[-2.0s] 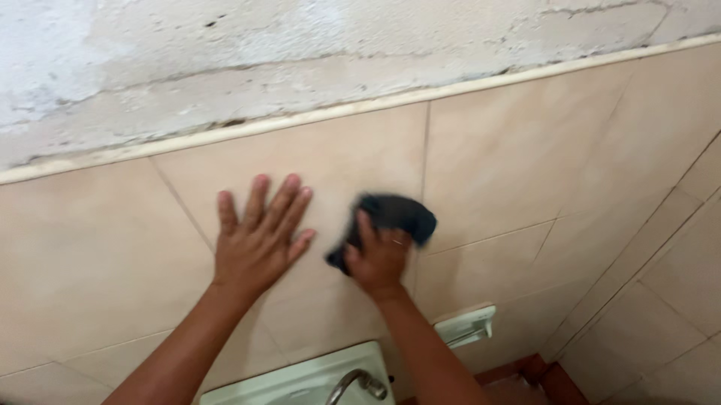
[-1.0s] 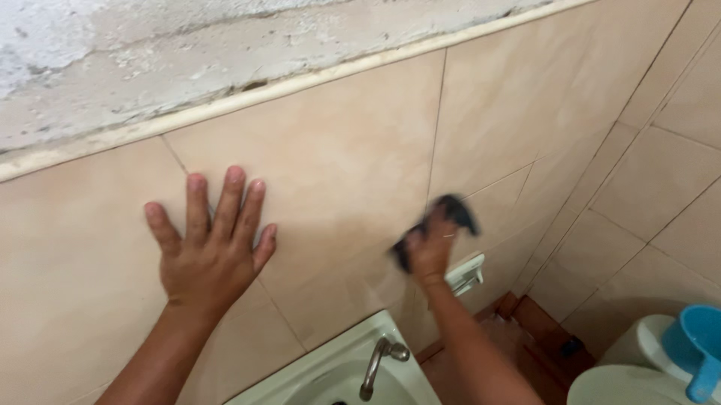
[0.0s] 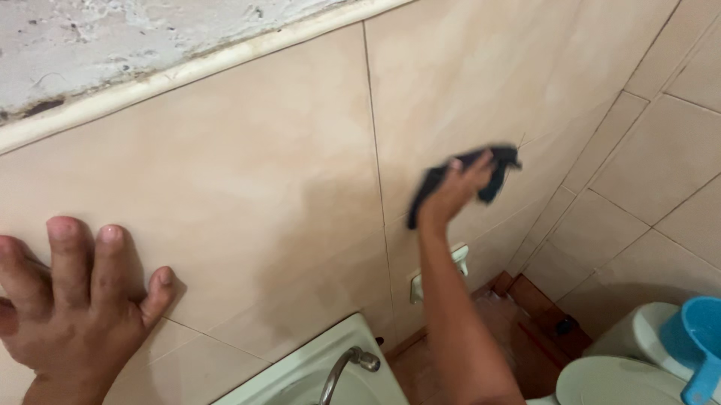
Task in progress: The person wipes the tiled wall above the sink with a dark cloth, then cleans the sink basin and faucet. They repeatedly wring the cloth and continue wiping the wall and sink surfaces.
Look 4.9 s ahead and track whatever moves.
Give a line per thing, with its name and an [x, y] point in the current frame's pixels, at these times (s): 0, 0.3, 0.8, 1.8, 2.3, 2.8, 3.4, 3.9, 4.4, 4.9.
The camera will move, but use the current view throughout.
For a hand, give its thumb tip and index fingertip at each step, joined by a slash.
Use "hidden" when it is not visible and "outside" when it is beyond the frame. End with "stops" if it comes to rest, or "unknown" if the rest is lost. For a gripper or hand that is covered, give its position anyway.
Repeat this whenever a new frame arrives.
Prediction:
dark teal cloth: [464, 178] [388, 215] [482, 222] [515, 286] [392, 321] [382, 239] [406, 236] [395, 270] [375, 265] [341, 249]
left hand: [162, 276]/[109, 225] [160, 272]/[107, 221] [146, 274]/[99, 220] [144, 270]/[114, 208] [295, 260]/[292, 218] [296, 261]/[292, 214] [297, 262]/[292, 216] [302, 257]/[298, 212] [276, 266]/[288, 224] [221, 372]/[208, 325]
right hand: [457, 159]/[491, 150] [353, 230]/[385, 199] [514, 204]/[489, 192] [571, 246]/[520, 207] [411, 283]/[385, 251] [354, 242]/[381, 214] [411, 226]/[430, 217] [412, 260]/[401, 259] [387, 248]/[405, 252] [296, 263]/[339, 237]

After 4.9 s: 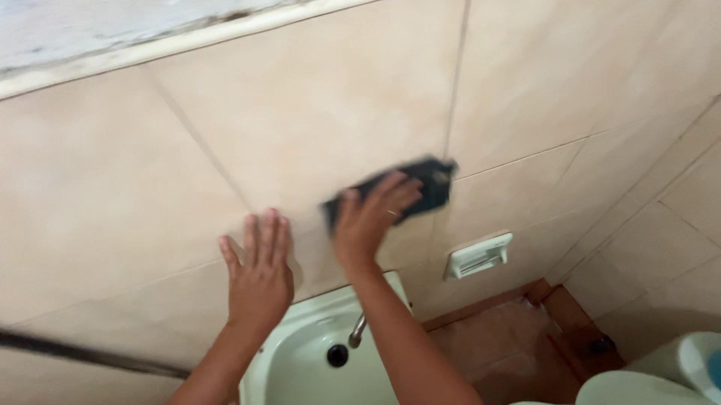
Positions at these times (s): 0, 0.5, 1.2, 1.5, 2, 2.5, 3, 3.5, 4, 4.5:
dark teal cloth: [394, 194] [394, 120] [318, 213] [198, 124] [286, 202] [211, 238] [265, 146] [288, 193] [203, 221] [233, 205]
left hand: [279, 264]/[279, 221] [158, 258]/[102, 229] [141, 256]/[100, 227] [137, 256]/[91, 229] [140, 257]/[97, 226] [135, 264]/[101, 234] [105, 280]/[72, 243] [97, 280]/[67, 241] [103, 290]/[35, 249] [123, 297]/[79, 248]
right hand: [353, 197]/[395, 183] [357, 136]/[391, 98] [298, 216]/[321, 186] [158, 153]/[171, 99] [266, 212]/[286, 180] [184, 258]/[181, 234] [239, 147]/[258, 104] [273, 186]/[305, 154] [177, 259]/[181, 238] [219, 233]/[224, 207]

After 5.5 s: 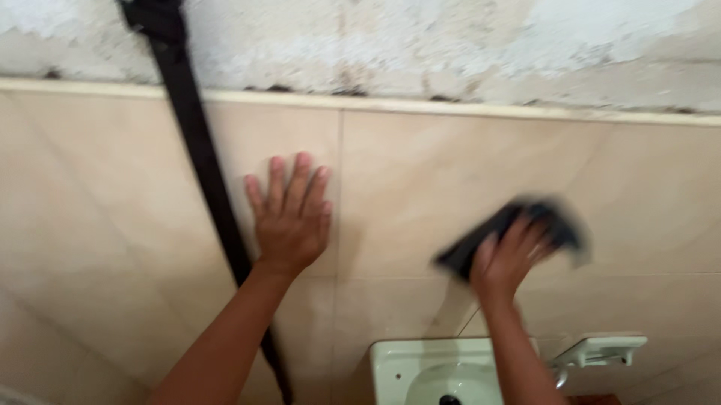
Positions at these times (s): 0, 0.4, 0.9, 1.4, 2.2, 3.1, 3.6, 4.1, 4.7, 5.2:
dark teal cloth: [513, 234] [348, 236] [518, 282] [439, 326] [387, 332] [368, 208] [318, 295] [323, 159] [278, 238] [237, 221]
left hand: [326, 203]/[321, 170] [329, 224]/[315, 183] [334, 223]/[321, 192] [336, 228]/[326, 196] [351, 238]/[331, 208] [343, 291]/[319, 247] [308, 286]/[263, 242] [302, 281]/[253, 241] [296, 305]/[279, 278] [307, 228]/[262, 202]
right hand: [488, 236]/[524, 213] [320, 258]/[321, 234] [503, 279]/[535, 267] [442, 324]/[470, 325] [408, 312]/[394, 314] [332, 236]/[335, 214] [305, 322]/[301, 304] [283, 192]/[277, 161] [285, 265]/[261, 240] [292, 227]/[245, 212]

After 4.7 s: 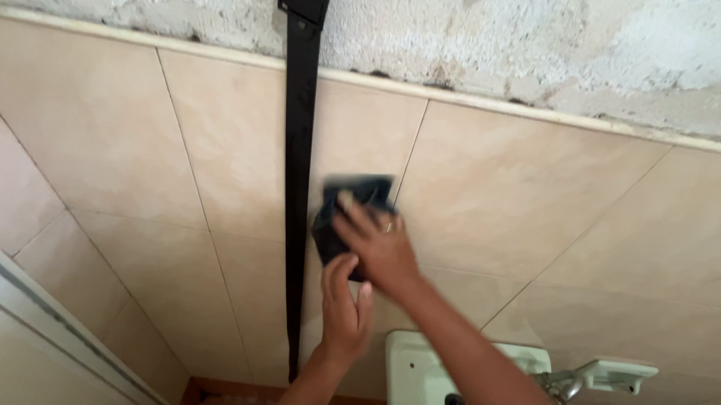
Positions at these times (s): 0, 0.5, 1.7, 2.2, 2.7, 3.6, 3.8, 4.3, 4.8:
dark teal cloth: [355, 219] [334, 196] [279, 229] [336, 243] [295, 286] [242, 240] [253, 132] [163, 186] [145, 124]
left hand: [365, 283]/[352, 256] [386, 215]/[348, 184] [320, 228]/[298, 213] [371, 254]/[361, 237] [303, 297]/[296, 268] [273, 242]/[252, 214] [288, 161]/[268, 156] [193, 184]/[166, 164] [184, 150]/[153, 107]
right hand: [355, 245]/[340, 218] [389, 210]/[359, 189] [398, 184]/[376, 146] [417, 157]/[398, 133] [352, 206]/[332, 173] [317, 162]/[298, 123] [326, 165]/[313, 118] [340, 166]/[322, 121] [214, 180]/[179, 112]

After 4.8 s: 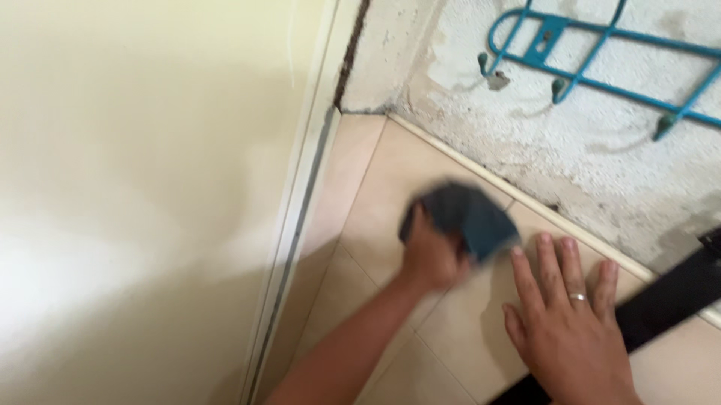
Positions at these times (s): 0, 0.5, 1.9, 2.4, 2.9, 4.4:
dark teal cloth: [460, 223] [337, 266] [286, 296] [374, 323] [390, 393] outside
left hand: [476, 256]/[472, 214] [356, 275]/[347, 259] [293, 289]/[287, 284] [407, 365]/[392, 340] outside/[394, 389] outside
right hand: [508, 306]/[525, 246] [457, 269]/[488, 213] [451, 264]/[498, 206] [442, 294]/[466, 235] outside outside

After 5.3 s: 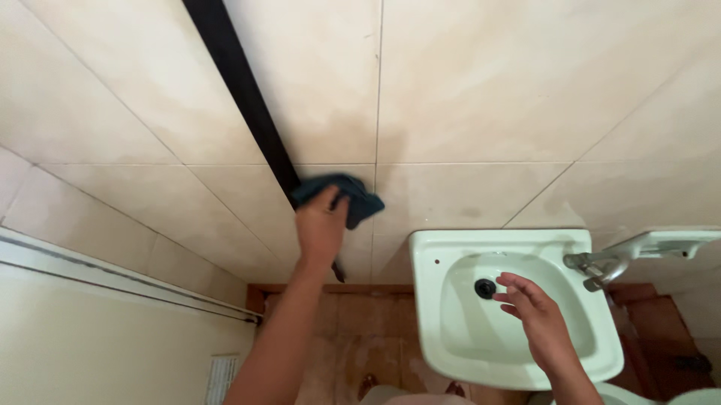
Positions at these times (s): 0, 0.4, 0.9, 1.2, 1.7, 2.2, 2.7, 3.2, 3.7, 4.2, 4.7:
dark teal cloth: [338, 198] [362, 203] [499, 240] [543, 333] outside outside outside outside outside outside outside
left hand: [345, 204]/[339, 192] [373, 203]/[365, 192] [500, 242]/[505, 223] [549, 305]/[561, 303] outside outside outside outside outside outside outside
right hand: [512, 288]/[499, 279] [487, 287]/[477, 277] [539, 334]/[526, 318] [589, 357]/[554, 340] outside outside outside outside outside outside outside

